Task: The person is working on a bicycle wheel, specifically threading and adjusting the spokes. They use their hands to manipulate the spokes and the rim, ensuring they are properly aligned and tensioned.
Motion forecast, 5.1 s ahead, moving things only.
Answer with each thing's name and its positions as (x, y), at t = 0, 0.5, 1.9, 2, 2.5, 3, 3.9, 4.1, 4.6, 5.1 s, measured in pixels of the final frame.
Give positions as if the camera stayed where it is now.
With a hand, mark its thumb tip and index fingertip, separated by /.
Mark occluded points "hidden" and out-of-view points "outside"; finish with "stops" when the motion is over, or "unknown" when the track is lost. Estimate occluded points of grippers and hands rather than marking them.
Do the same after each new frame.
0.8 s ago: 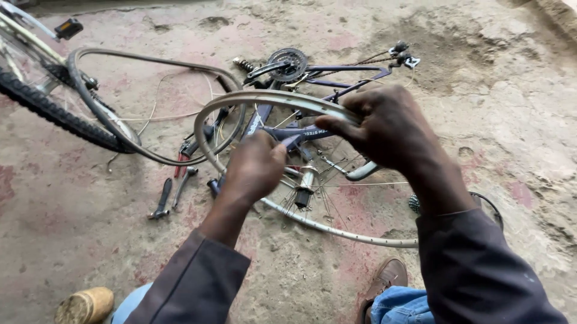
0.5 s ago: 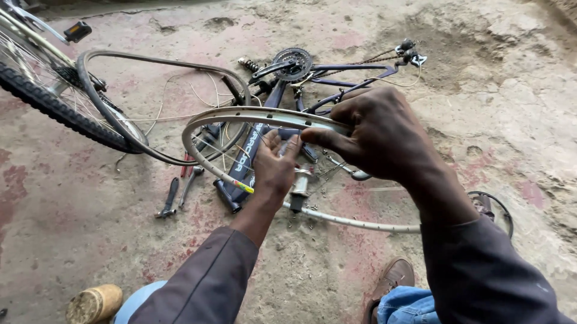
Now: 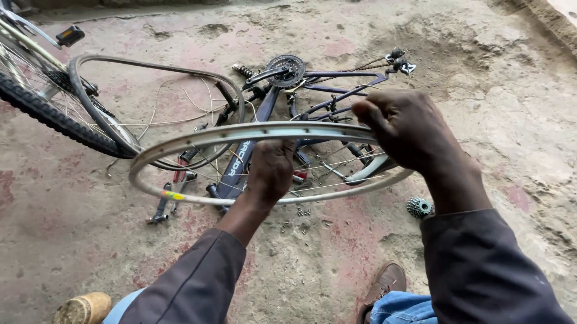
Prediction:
silver bicycle wheel rim: (275, 164) (260, 185) (276, 184) (272, 187) (276, 184) stops
wheel hub with loose spokes: (287, 183) (276, 209) (300, 214) (311, 213) (302, 207) stops
left hand: (298, 139)/(300, 157) (296, 153)/(312, 142) (328, 149)/(337, 149) (332, 143)/(343, 139) (338, 147)/(343, 145) (338, 148)/(341, 145) (337, 149)/(340, 144) (339, 150)/(340, 149) stops
right hand: (359, 109)/(365, 129) (352, 110)/(345, 116) (342, 133)/(359, 136) (335, 132)/(355, 133) (350, 108)/(377, 144) (356, 121)/(366, 129) (361, 120)/(376, 135) (364, 129)/(371, 136) stops

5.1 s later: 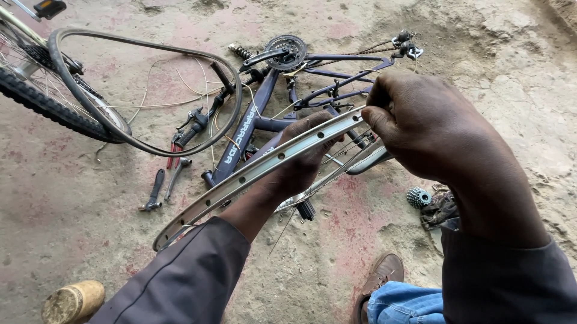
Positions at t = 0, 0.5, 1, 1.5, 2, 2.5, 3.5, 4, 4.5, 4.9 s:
silver bicycle wheel rim: (276, 174) (276, 172) (277, 174) (277, 174) (277, 174) (277, 175) (277, 168) (277, 166) (272, 162) (305, 125)
wheel hub with loose spokes: (302, 200) (301, 198) (300, 198) (299, 199) (299, 199) (298, 199) (292, 196) (289, 194) (291, 198) (275, 205)
left hand: (340, 133)/(344, 135) (338, 132)/(341, 130) (338, 134)/(340, 131) (340, 133)/(343, 136) (339, 134)/(343, 137) (340, 134)/(341, 139) (329, 129)/(333, 128) (321, 130)/(324, 133) (319, 136)/(328, 146) (324, 139)/(325, 154)
right hand: (367, 113)/(379, 121) (362, 103)/(382, 122) (364, 101)/(381, 124) (366, 102)/(377, 120) (362, 102)/(380, 124) (363, 103)/(378, 124) (386, 132)/(407, 135) (357, 133)/(365, 75) (331, 135)/(343, 119) (378, 73)/(406, 84)

